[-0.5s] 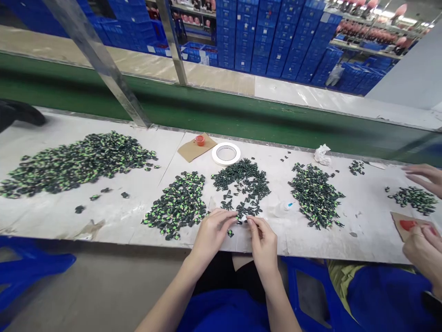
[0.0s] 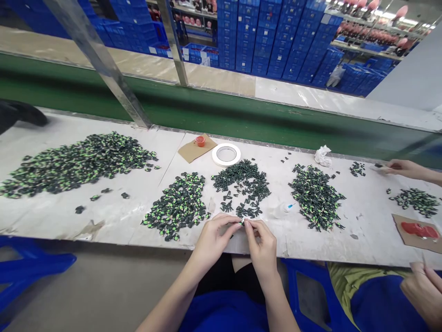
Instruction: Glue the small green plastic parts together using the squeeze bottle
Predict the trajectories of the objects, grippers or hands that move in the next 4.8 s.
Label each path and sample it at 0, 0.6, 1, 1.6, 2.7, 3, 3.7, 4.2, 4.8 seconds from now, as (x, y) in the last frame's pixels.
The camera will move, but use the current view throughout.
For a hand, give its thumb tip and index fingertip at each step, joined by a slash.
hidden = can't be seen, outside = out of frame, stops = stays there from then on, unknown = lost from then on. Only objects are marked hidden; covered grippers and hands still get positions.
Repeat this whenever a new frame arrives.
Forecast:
clear squeeze glue bottle with blue tip: (281, 209) (281, 209) (281, 209) (281, 209) (277, 217) (274, 223) (265, 223) stops
small black and green plastic part: (241, 223) (246, 227) (249, 230) (252, 230) hidden hidden hidden hidden hidden
small dark green plastic piece: (244, 222) (249, 227) (251, 230) (254, 231) hidden hidden hidden hidden hidden
small black and green plastic part: (230, 234) (230, 234) (230, 234) (230, 234) (239, 227) stops
left hand: (239, 223)/(243, 223) (244, 230)/(248, 229) (247, 232)/(251, 233) (246, 228)/(252, 227) (237, 228)/(241, 226) stops
right hand: (247, 224)/(242, 225) (250, 231)/(245, 231) (251, 235)/(251, 239) (255, 232)/(255, 240) (272, 226)/(279, 225) (280, 220)/(275, 223) (272, 219)/(271, 231) stops

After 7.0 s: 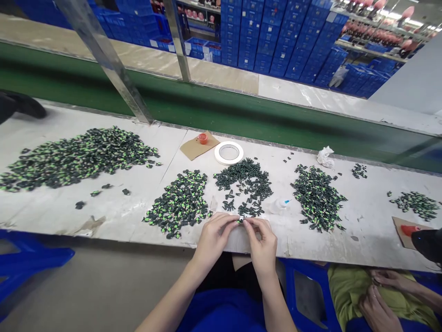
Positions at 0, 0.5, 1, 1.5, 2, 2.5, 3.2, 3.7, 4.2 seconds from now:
small black and green plastic part: (240, 219) (246, 228) (235, 217) (237, 220) (233, 219) (238, 221) (246, 226) (247, 232) (221, 238)
small dark green plastic piece: (242, 219) (248, 228) (244, 218) (241, 217) (241, 216) (241, 220) (248, 226) (249, 233) hidden
left hand: (236, 221)/(241, 221) (244, 227)/(250, 227) (232, 218)/(234, 216) (234, 221)/(236, 219) (232, 220)/(233, 217) (238, 223)/(240, 221) (243, 228)/(249, 225) (246, 235)/(249, 232) (222, 240)/(223, 230)
right hand: (246, 222)/(243, 222) (247, 228)/(245, 231) (254, 221)/(250, 218) (244, 221)/(241, 218) (244, 215)/(238, 217) (243, 224)/(239, 223) (249, 230)/(251, 218) (247, 234)/(252, 226) (235, 284)/(224, 285)

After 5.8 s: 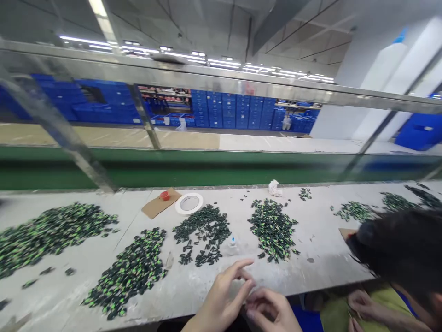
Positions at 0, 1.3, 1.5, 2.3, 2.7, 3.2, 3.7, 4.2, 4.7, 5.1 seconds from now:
clear squeeze glue bottle with blue tip: (231, 247) (240, 246) (236, 254) (212, 262) (211, 262) (210, 261) (209, 260) (220, 257) (230, 240) (228, 240)
left hand: (251, 280)/(255, 261) (186, 267)/(192, 267) (195, 271)/(198, 273) (193, 270)/(195, 263) (192, 270)/(194, 268) stops
right hand: (270, 309)/(270, 306) (235, 250)/(245, 248) (240, 256)/(241, 256) (216, 257)/(220, 263) (215, 257)/(219, 263) (216, 256)/(219, 262) (217, 256)/(219, 261) (228, 253)/(229, 259) (228, 243)/(247, 235) (216, 266)/(225, 260)

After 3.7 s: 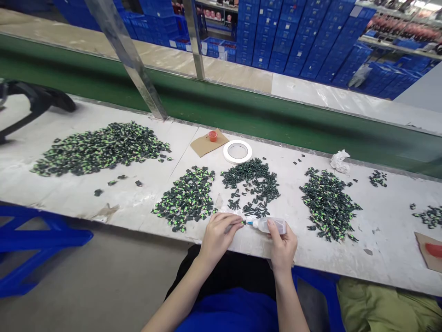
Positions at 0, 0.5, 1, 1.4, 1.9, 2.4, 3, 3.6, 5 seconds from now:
clear squeeze glue bottle with blue tip: (269, 225) (283, 228) (292, 212) stops
small black and green plastic part: (244, 222) (244, 222) (243, 222) (243, 221) (243, 223) (246, 225) (246, 226) (248, 231) (252, 240)
small dark green plastic piece: (273, 224) (273, 224) (273, 224) (272, 225) (262, 225) (249, 226) (248, 228) (250, 233) (253, 243)
left hand: (242, 222)/(243, 220) (242, 222)/(243, 221) (242, 224)/(243, 220) (240, 223)/(244, 220) (238, 224)/(241, 221) (242, 226)/(248, 224) (243, 228)/(248, 225) (245, 234)/(250, 233) (248, 243)/(252, 241)
right hand: (270, 220)/(266, 223) (284, 222)/(278, 225) (280, 210)/(299, 208) (266, 228)/(271, 223) (263, 226)/(259, 224) (251, 228)/(247, 224) (249, 230)/(246, 230) (248, 236)/(252, 222) (252, 242)/(274, 229)

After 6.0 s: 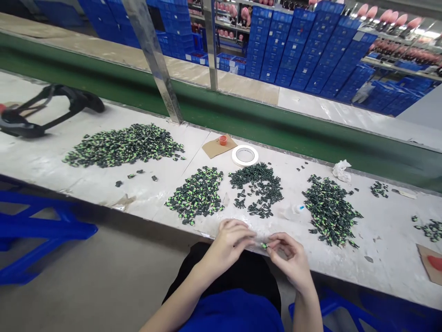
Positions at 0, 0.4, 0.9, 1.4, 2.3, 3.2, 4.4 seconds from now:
clear squeeze glue bottle with blue tip: (294, 211) (294, 211) (298, 219) (280, 225) (268, 219) (269, 221) (294, 211)
left hand: (252, 239)/(257, 238) (220, 209)/(223, 212) (235, 218)/(239, 220) (241, 220)/(242, 217) (243, 220)/(243, 220) (243, 220)/(243, 221) (236, 206)/(236, 206)
right hand: (267, 247)/(269, 241) (319, 221)/(330, 218) (285, 218)/(294, 215) (280, 227)/(278, 228) (270, 217)/(267, 222) (269, 218)/(267, 223) (285, 220)/(314, 219)

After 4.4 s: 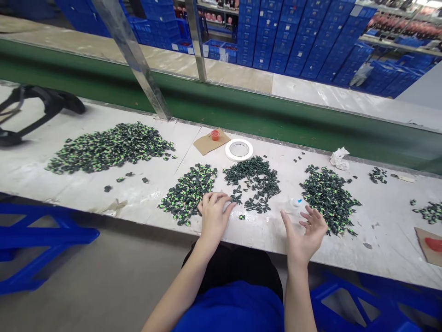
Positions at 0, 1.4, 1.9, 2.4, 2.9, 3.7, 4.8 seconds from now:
clear squeeze glue bottle with blue tip: (292, 206) (292, 206) (292, 206) (292, 206) (292, 206) (292, 206) (311, 225)
small black and green plastic part: (242, 218) (245, 219) (249, 224) (250, 228) (252, 227) hidden hidden
small dark green plastic piece: hidden (247, 219) (251, 225) (252, 228) (254, 227) hidden hidden
left hand: (233, 202)/(233, 202) (241, 219)/(244, 217) (245, 226)/(249, 225) (247, 232)/(252, 230) (248, 229)/(250, 225) (208, 207)/(212, 205) (222, 200)/(229, 200)
right hand: (283, 213)/(312, 210) (249, 220)/(248, 215) (252, 229)/(252, 216) (252, 233)/(258, 224) (255, 230)/(258, 217) (317, 215)/(327, 209) (320, 224)/(310, 218)

